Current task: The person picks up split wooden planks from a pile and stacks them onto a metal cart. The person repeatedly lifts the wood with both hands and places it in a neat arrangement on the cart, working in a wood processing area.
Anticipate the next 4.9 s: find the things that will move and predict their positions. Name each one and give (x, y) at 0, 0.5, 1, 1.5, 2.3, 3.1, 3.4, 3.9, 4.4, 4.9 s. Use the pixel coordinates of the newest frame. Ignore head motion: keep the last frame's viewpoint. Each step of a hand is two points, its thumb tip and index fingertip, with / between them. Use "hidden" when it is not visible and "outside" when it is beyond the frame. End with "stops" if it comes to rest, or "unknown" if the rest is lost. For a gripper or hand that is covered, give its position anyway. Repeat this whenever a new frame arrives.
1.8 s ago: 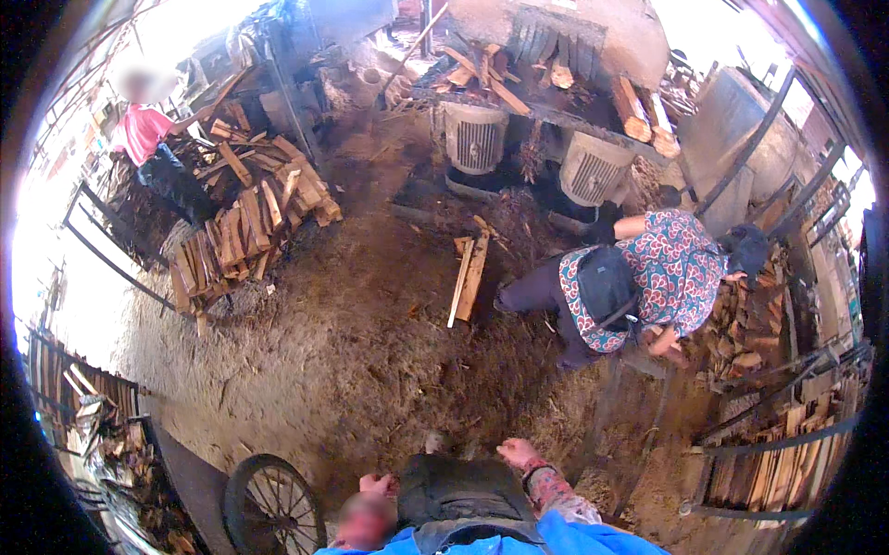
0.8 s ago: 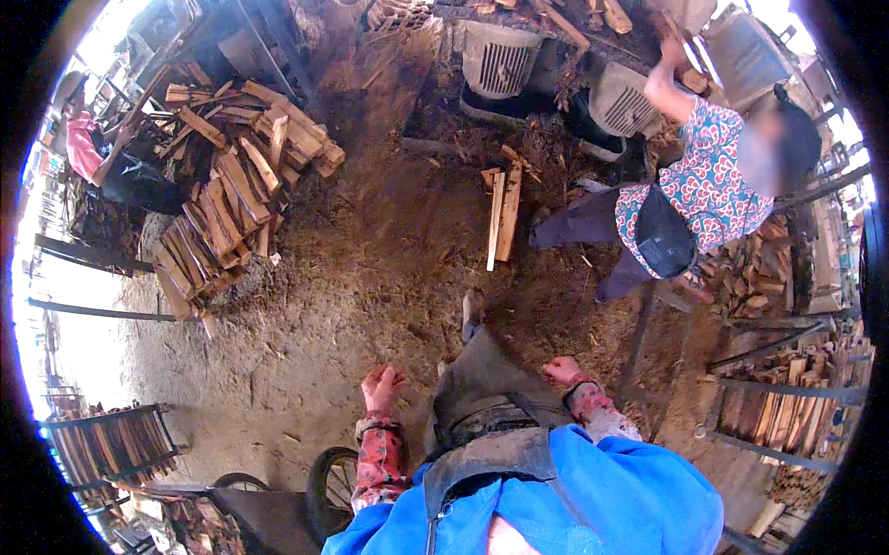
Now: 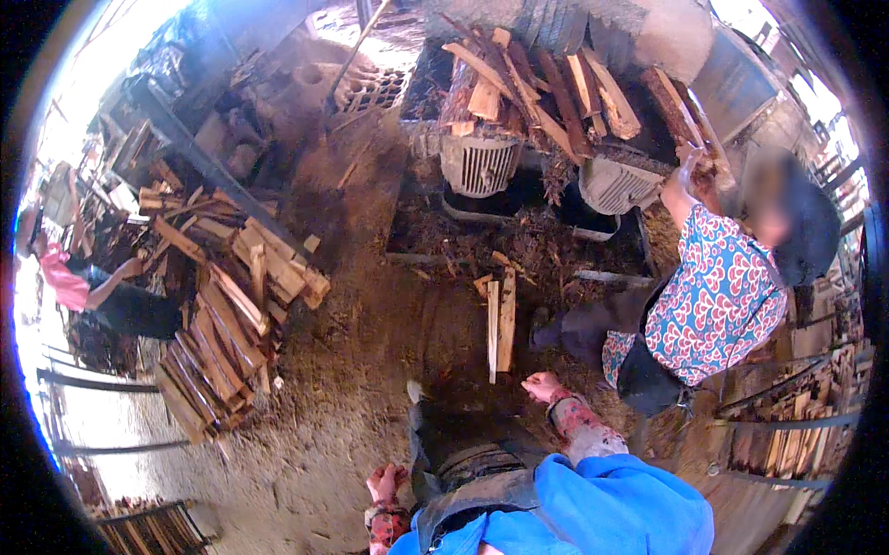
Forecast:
stack of wide pale planks: (607, 94) (607, 94) (607, 94) (607, 94) (597, 122) (567, 107) (571, 124) (563, 133) (553, 151) (538, 187)
thin pale wood strip: hidden hidden (589, 106) (589, 106) (582, 161) hidden hidden hidden hidden hidden
left hand: (393, 466)/(397, 466) (347, 324)/(349, 328) (406, 220)/(408, 220) (485, 181)/(487, 182) (584, 106)/(568, 102) (529, 131)/(535, 122) (534, 163)/(531, 143) (527, 179)/(529, 157) (533, 168)/(537, 186) (508, 184)/(529, 213)
right hand: (523, 383)/(527, 387) (539, 272)/(539, 277) (581, 155)/(581, 162) (576, 150)/(580, 154) (612, 177)/(615, 183) (579, 181)/(578, 195) (579, 190)/(574, 207) (558, 187)/(565, 199) (539, 197)/(555, 204) (494, 222)/(520, 235)

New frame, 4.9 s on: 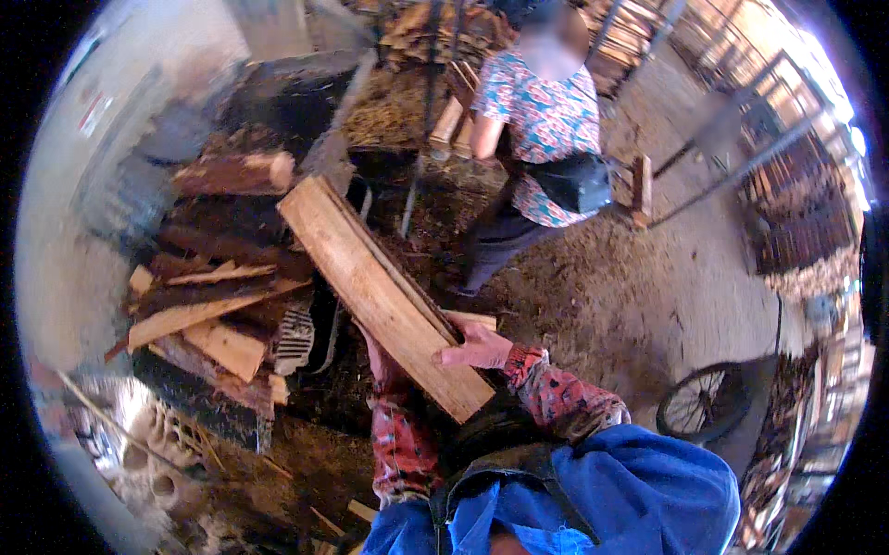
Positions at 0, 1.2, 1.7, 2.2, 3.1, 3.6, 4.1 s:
stack of wide pale planks: (382, 294) (665, 314) (661, 233) (649, 182) (632, 181) (622, 179) (622, 179)
thin pale wood strip: hidden (658, 295) (654, 218) (644, 162) (629, 170) (624, 178) (629, 217)
left hand: (355, 325)/(389, 300) (640, 320)/(627, 327) (649, 248)/(641, 253) (641, 190)/(632, 195) (622, 197)/(616, 198) (625, 209)/(621, 212) (632, 258)/(628, 261)
right hand: (437, 361)/(430, 320) (662, 342)/(654, 346) (663, 258)/(658, 269) (655, 194)/(649, 205) (632, 205)/(632, 206) (638, 224)/(637, 226) (649, 227)/(649, 231)

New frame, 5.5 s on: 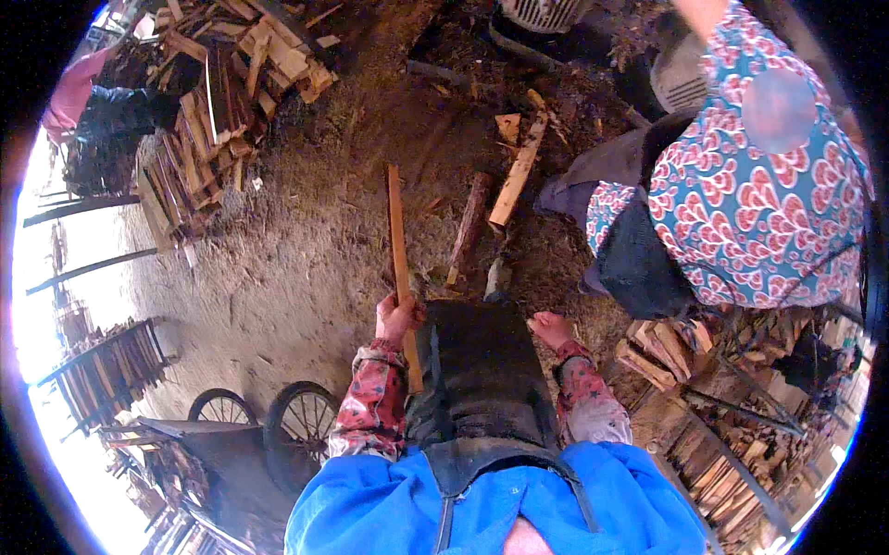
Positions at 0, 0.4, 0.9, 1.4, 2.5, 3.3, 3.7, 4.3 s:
thin pale wood strip: (401, 275) (405, 258) (402, 238) (413, 224) (418, 211) (409, 214) (372, 103) hidden
dark bark-covered slab: (469, 226) (469, 226) (469, 226) (452, 207) (521, 165) (458, 174) (370, 133) (243, 82)
pale knotty plank: (520, 169) (520, 169) (520, 169) (520, 169) (504, 197) (462, 208) (394, 141) (292, 241)
left hand: (410, 296)/(413, 300) (413, 275)/(416, 277) (410, 255)/(414, 256) (418, 242)/(422, 244) (422, 230)/(426, 234) (415, 228)/(418, 235) (393, 209)/(389, 205) (321, 164)/(323, 151)
right hand: (528, 321)/(532, 318) (483, 291)/(494, 297) (480, 250)/(496, 247) (460, 233)/(466, 236) (529, 177)/(539, 176) (466, 220)/(480, 212) (392, 211)/(408, 194) (327, 152)/(347, 145)

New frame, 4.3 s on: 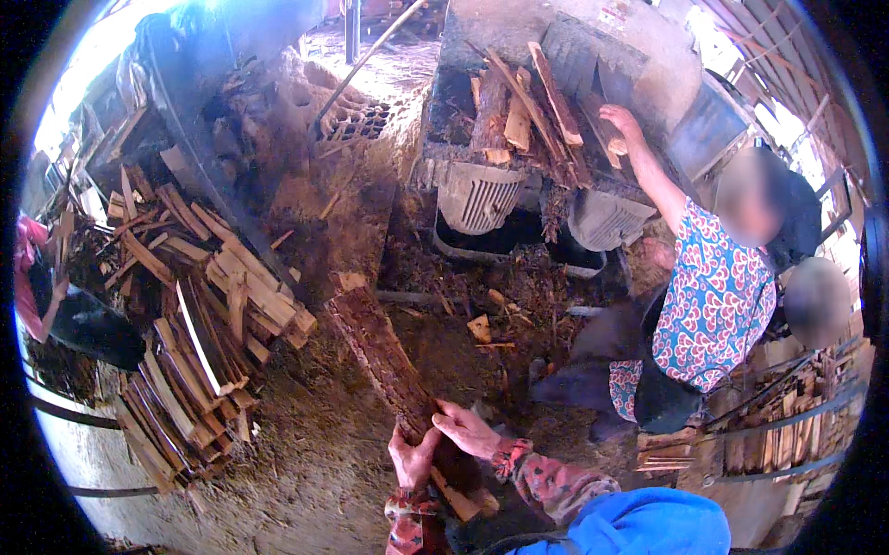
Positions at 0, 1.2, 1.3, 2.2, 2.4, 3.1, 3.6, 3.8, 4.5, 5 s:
dark bark-covered slab: (393, 377) (451, 105) (454, 100) (493, 102) (487, 94) (492, 106) hidden hidden hidden hidden
bundle of bark-covered offcuts: (525, 111) (525, 111) (525, 111) (529, 118) (512, 121) (511, 131) (509, 122) (509, 122) (469, 160) (467, 167)
left hand: (437, 428)/(423, 415) (455, 146)/(451, 144) (459, 140)/(456, 138) (496, 114)/(475, 112) (495, 107)/(481, 108) (494, 115)/(461, 122) (494, 113)/(461, 124) (494, 115)/(459, 125) (435, 160)/(408, 172) (413, 148)/(430, 170)
right hand: (433, 416)/(429, 403) (496, 197)/(501, 189) (501, 195)/(505, 187) (601, 160)/(611, 156) (579, 173)/(591, 164) (572, 151)/(574, 157) (561, 148)/(565, 163) (557, 153)/(564, 171) (526, 186)/(520, 192) (525, 192)/(522, 203)

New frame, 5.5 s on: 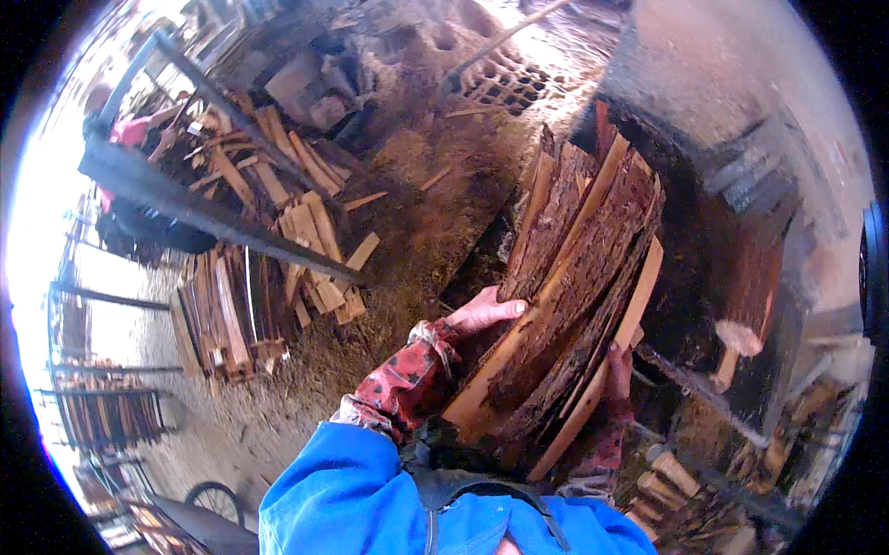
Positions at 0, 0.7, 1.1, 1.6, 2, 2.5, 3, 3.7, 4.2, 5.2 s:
bundle of bark-covered offcuts: (572, 298) (569, 292) (575, 275) (537, 252) (505, 226) (412, 252) (338, 514) (263, 528) (294, 511) outside
left hand: (524, 308)/(533, 286) (512, 334)/(516, 301) (518, 333)/(522, 295) (513, 327)/(505, 291) (505, 337)/(482, 295) (507, 353)/(454, 327) (497, 530)/(449, 528) outside outside outside
right hand: (611, 345)/(612, 338) (618, 331)/(620, 332) (634, 317)/(630, 311) (617, 268)/(611, 258) (587, 219)/(574, 210) (489, 192)/(469, 179) (364, 404)/(314, 399) (275, 429)/(244, 410) (320, 383)/(297, 372) (189, 523)/(192, 493)

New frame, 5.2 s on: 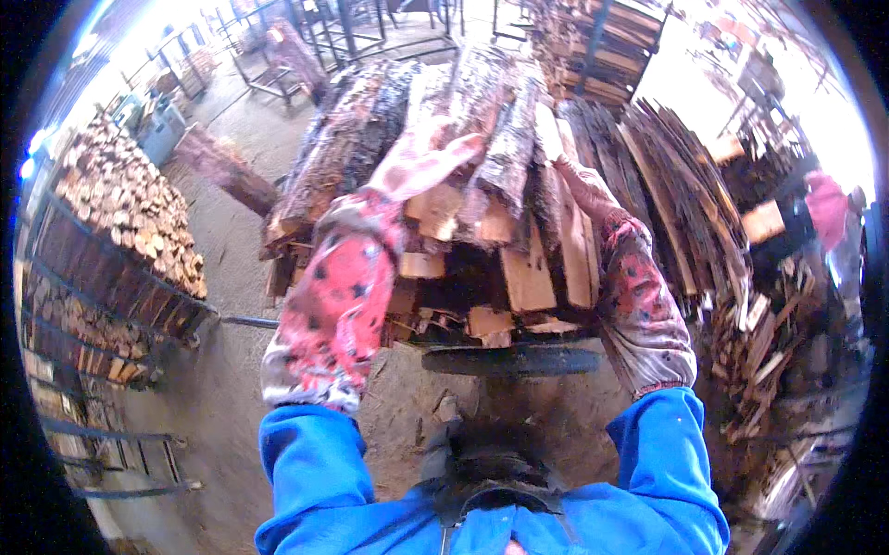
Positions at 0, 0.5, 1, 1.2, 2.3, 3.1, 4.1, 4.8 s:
bundle of bark-covered offcuts: (483, 173) (502, 184) (502, 184) (502, 184) hidden hidden hidden hidden
left hand: (468, 151)/(442, 129) (517, 410)/(531, 364) (589, 427)/(586, 419) (598, 455)/(595, 446) (631, 419)/(628, 415) (741, 463)/(737, 463) (789, 496)/(786, 496) unknown
right hand: (555, 158)/(552, 172) (637, 381)/(629, 376) (580, 509)/(573, 518) (548, 542)/(537, 547) (640, 535)/(631, 538) outside unknown

